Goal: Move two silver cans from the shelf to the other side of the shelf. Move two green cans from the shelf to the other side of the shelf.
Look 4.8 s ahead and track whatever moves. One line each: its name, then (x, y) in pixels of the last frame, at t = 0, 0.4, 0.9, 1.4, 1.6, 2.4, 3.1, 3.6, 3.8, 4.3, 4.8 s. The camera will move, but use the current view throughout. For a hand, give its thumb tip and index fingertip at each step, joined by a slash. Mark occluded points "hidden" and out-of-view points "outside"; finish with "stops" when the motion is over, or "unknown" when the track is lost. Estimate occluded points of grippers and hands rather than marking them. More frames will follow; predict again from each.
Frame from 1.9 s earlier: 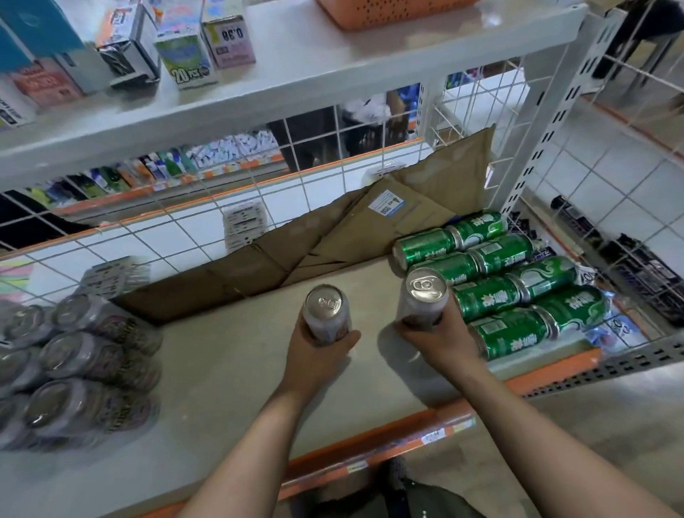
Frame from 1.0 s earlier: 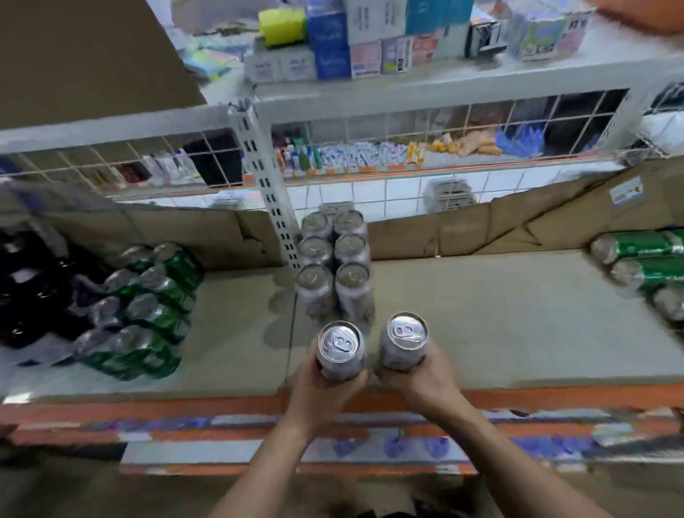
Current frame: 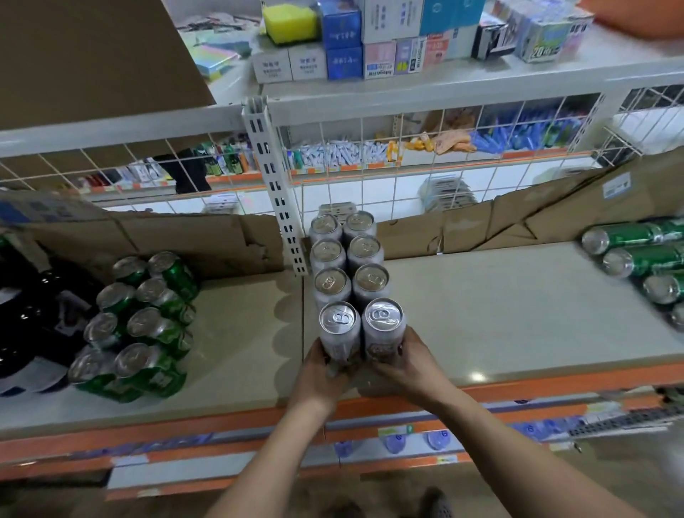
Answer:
green can: hidden hidden hidden hidden hidden outside outside (680, 291) (673, 289) (611, 274) (613, 273)
green can: (665, 287) (665, 287) (665, 287) (665, 287) (665, 287) (665, 287) (665, 287) (665, 287) (654, 292) (633, 299) (642, 290)
left hand: (361, 369)/(339, 346) (345, 376)/(336, 344) (318, 335)/(302, 289) (462, 293)/(450, 239) (606, 302)/(591, 250) outside outside/(675, 292) (679, 315)/(666, 281) (683, 315)/(669, 279) (632, 298)/(604, 266) (638, 296)/(593, 254)
right hand: (367, 359)/(377, 332) (357, 362)/(373, 343) (383, 344)/(399, 291) (497, 300)/(517, 253) (615, 305)/(639, 265) outside outside outside outside outside outside

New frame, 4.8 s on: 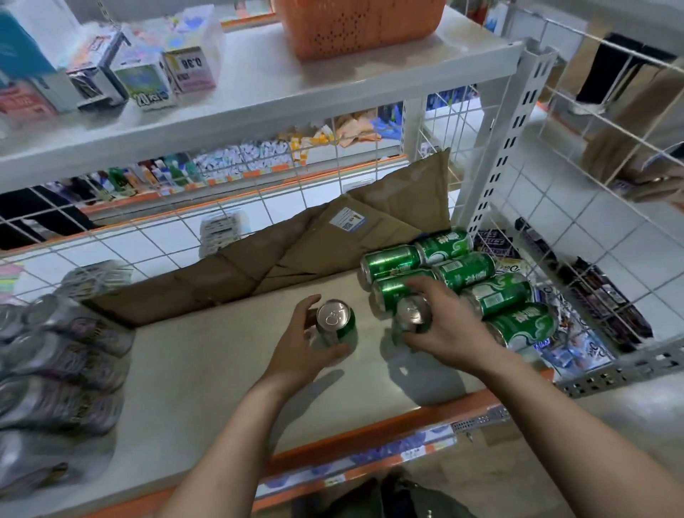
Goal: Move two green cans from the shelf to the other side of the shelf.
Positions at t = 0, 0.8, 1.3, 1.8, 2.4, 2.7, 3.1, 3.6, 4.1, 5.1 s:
green can: (337, 323) (266, 351) outside outside outside outside outside outside outside outside
green can: (413, 317) (354, 332) outside outside outside outside outside outside outside outside
left hand: (352, 350)/(325, 300) (301, 367)/(271, 340) outside outside outside outside outside outside outside (276, 460)/(290, 418)
right hand: (403, 337)/(404, 286) (328, 374)/(345, 327) outside outside outside outside outside outside outside outside/(355, 475)

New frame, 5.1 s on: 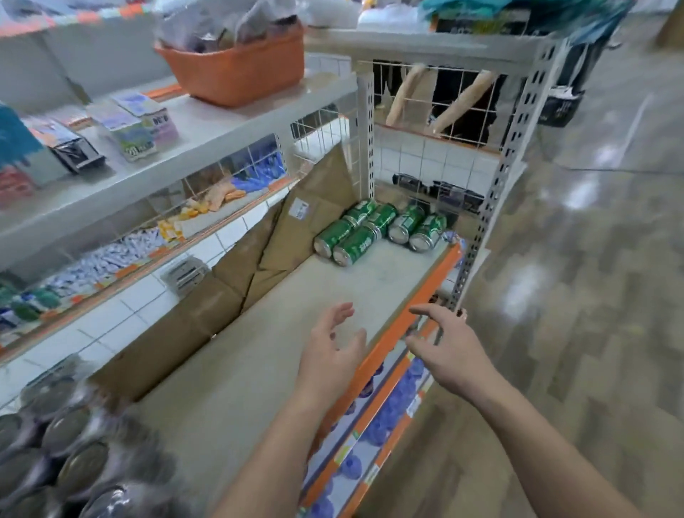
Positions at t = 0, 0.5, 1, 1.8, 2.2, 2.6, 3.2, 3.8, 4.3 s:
green can: (354, 246) (354, 246) (363, 239) (320, 254) (323, 251) (319, 260) (282, 298) outside outside
green can: (333, 236) (333, 236) (333, 236) (335, 237) (336, 241) (351, 239) (332, 271) outside outside
left hand: (362, 329)/(354, 304) (355, 277)/(341, 260) (372, 251)/(355, 235) (342, 254)/(308, 246) (332, 255)/(293, 249) (345, 264)/(308, 252) (312, 299)/(284, 290) outside outside
right hand: (412, 340)/(408, 308) (382, 286)/(378, 259) (388, 228)/(383, 222) (341, 234)/(343, 240) (332, 224)/(347, 234) (351, 252)/(353, 228) (327, 296)/(324, 271) outside outside

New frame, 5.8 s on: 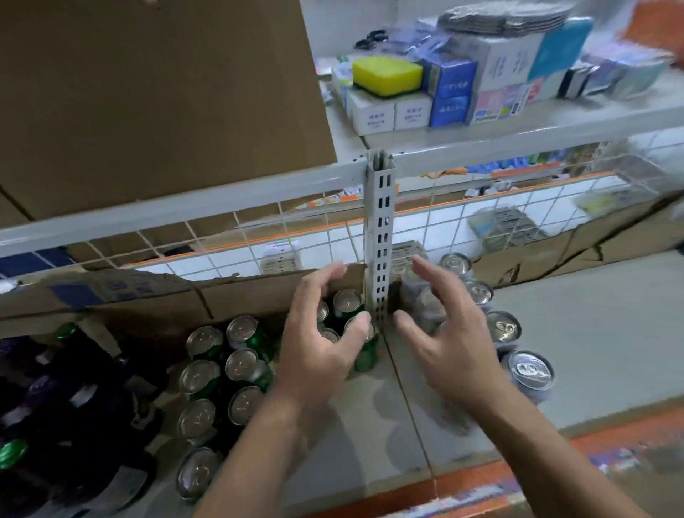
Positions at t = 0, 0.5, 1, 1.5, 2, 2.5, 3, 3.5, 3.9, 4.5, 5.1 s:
green can: outside outside outside outside outside outside outside outside outside outside (340, 407)
green can: outside outside outside outside outside outside outside outside outside (464, 515) (383, 390)
left hand: (363, 317)/(345, 269) outside outside outside outside outside outside outside outside outside (370, 426)/(332, 393)
right hand: (397, 317)/(407, 264) outside outside outside outside outside outside outside outside outside (361, 410)/(377, 368)

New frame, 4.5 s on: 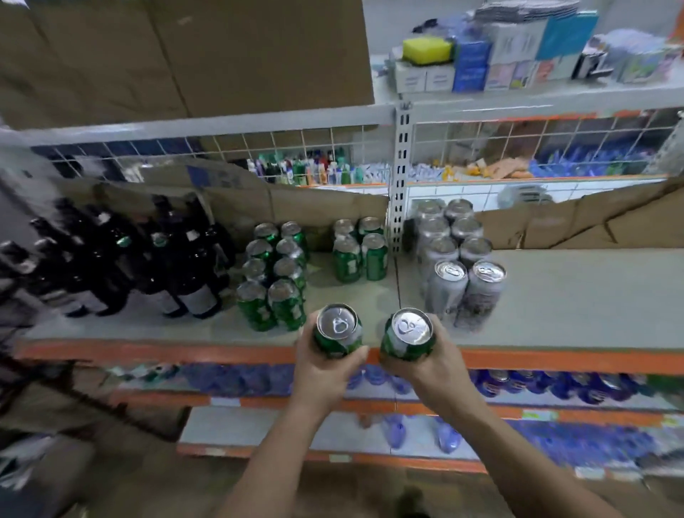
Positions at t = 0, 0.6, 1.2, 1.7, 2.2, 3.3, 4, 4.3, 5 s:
green can: (338, 330) (348, 290) (346, 277) stops
green can: (408, 334) (382, 289) (378, 279) hidden hidden hidden hidden hidden hidden
green can: outside outside outside outside outside outside outside (670, 269) (643, 256)
left hand: (366, 351)/(342, 320) (366, 302)/(344, 277) (363, 282)/(349, 259) (442, 214)/(438, 171) outside outside outside outside outside
right hand: (385, 368)/(403, 335) (361, 289)/(381, 271) (361, 287)/(387, 260) (482, 232)/(513, 200) outside outside outside outside outside

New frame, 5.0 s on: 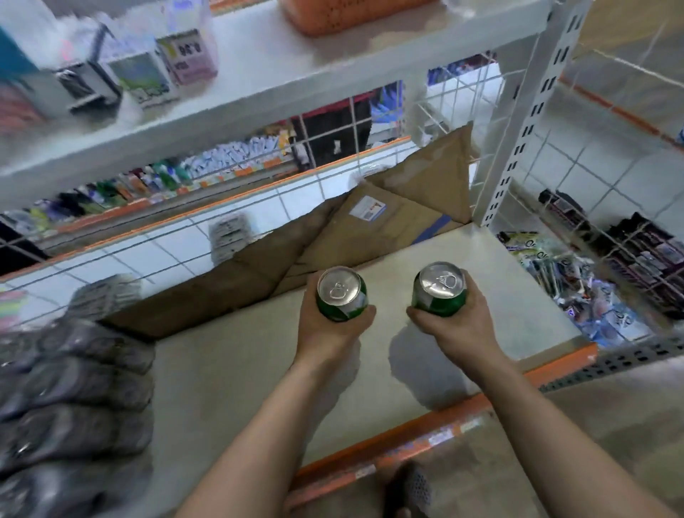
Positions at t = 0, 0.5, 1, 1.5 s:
green can: (341, 294) outside outside outside
green can: (439, 289) outside outside outside
left hand: (369, 316)/(348, 284) outside outside outside
right hand: (412, 316)/(432, 285) outside outside outside

